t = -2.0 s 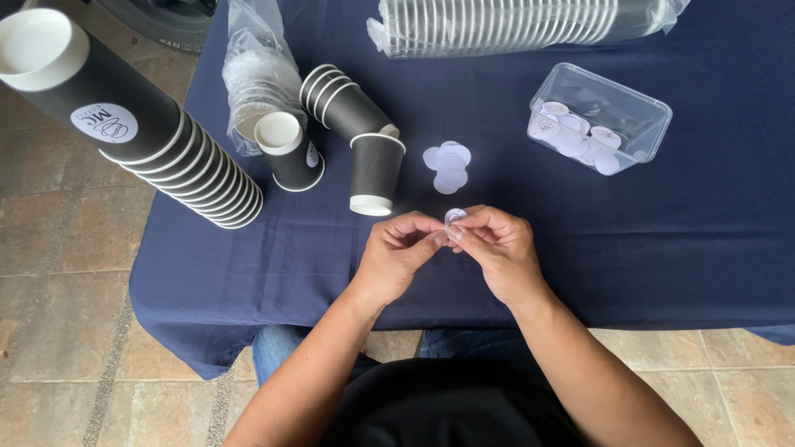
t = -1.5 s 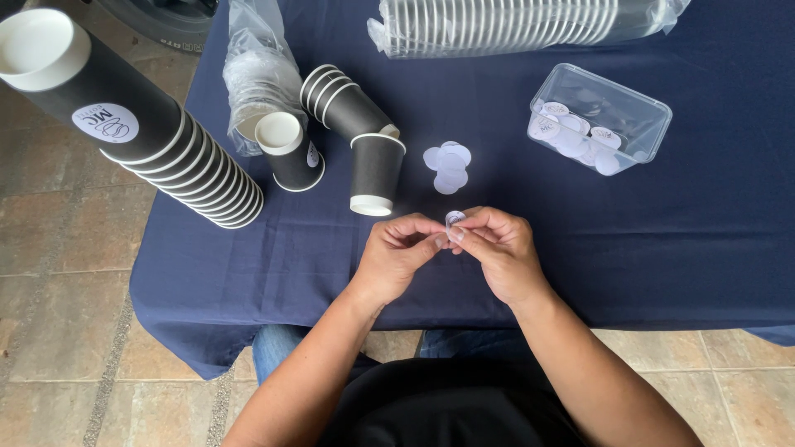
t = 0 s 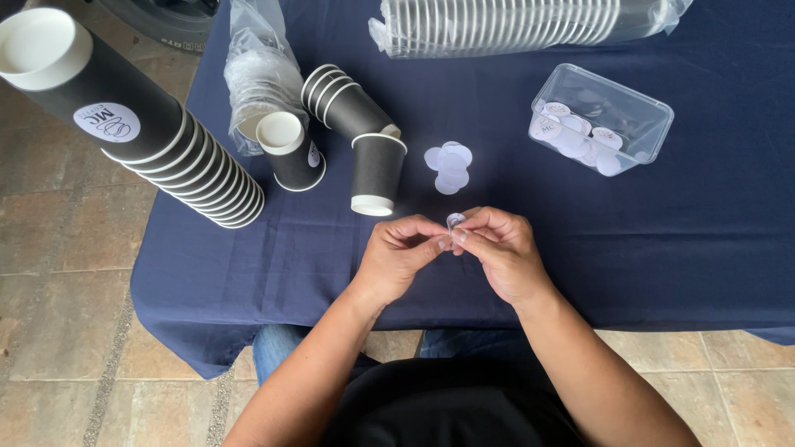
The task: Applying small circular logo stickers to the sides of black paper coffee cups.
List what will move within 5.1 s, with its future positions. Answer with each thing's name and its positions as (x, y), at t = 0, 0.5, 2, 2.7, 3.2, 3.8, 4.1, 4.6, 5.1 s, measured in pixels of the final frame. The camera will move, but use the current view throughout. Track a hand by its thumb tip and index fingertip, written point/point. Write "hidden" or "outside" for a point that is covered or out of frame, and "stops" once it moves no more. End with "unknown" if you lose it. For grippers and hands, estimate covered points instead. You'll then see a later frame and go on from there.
left hand: (459, 243)/(460, 235) (451, 241)/(453, 234) (447, 236)/(447, 234) (450, 230)/(452, 226) (450, 231)/(450, 225) (444, 233)/(446, 228) (442, 234)/(445, 229) (440, 234)/(444, 232) (452, 234)/(455, 232)
right hand: (454, 236)/(457, 233) (448, 236)/(453, 231) (444, 243)/(440, 223) (449, 235)/(445, 222) stops

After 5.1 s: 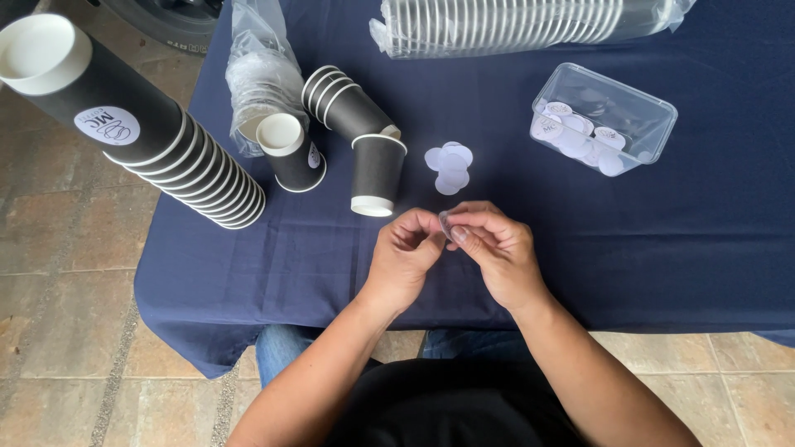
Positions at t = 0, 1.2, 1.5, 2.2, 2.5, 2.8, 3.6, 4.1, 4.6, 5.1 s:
small round white logo sticker: (446, 225) (445, 239) (445, 239) (447, 241) (448, 240) (449, 240) (449, 240) (450, 231) (443, 224) (442, 226)
left hand: (452, 234)/(455, 232) (439, 246)/(439, 248) (437, 249)/(439, 250) (441, 249)/(441, 253) (440, 248)/(440, 250) (441, 250)/(441, 250) (442, 229)/(443, 239) (436, 232)/(441, 241) (443, 237)/(447, 232) (448, 240)/(448, 234)
right hand: (453, 230)/(447, 219) (449, 242)/(445, 245) (448, 244)/(444, 246) (450, 242)/(448, 246) (447, 243)/(448, 246) (450, 242)/(450, 245) (453, 229)/(453, 219) (454, 226)/(464, 212) (446, 242)/(447, 229) (450, 243)/(448, 231)

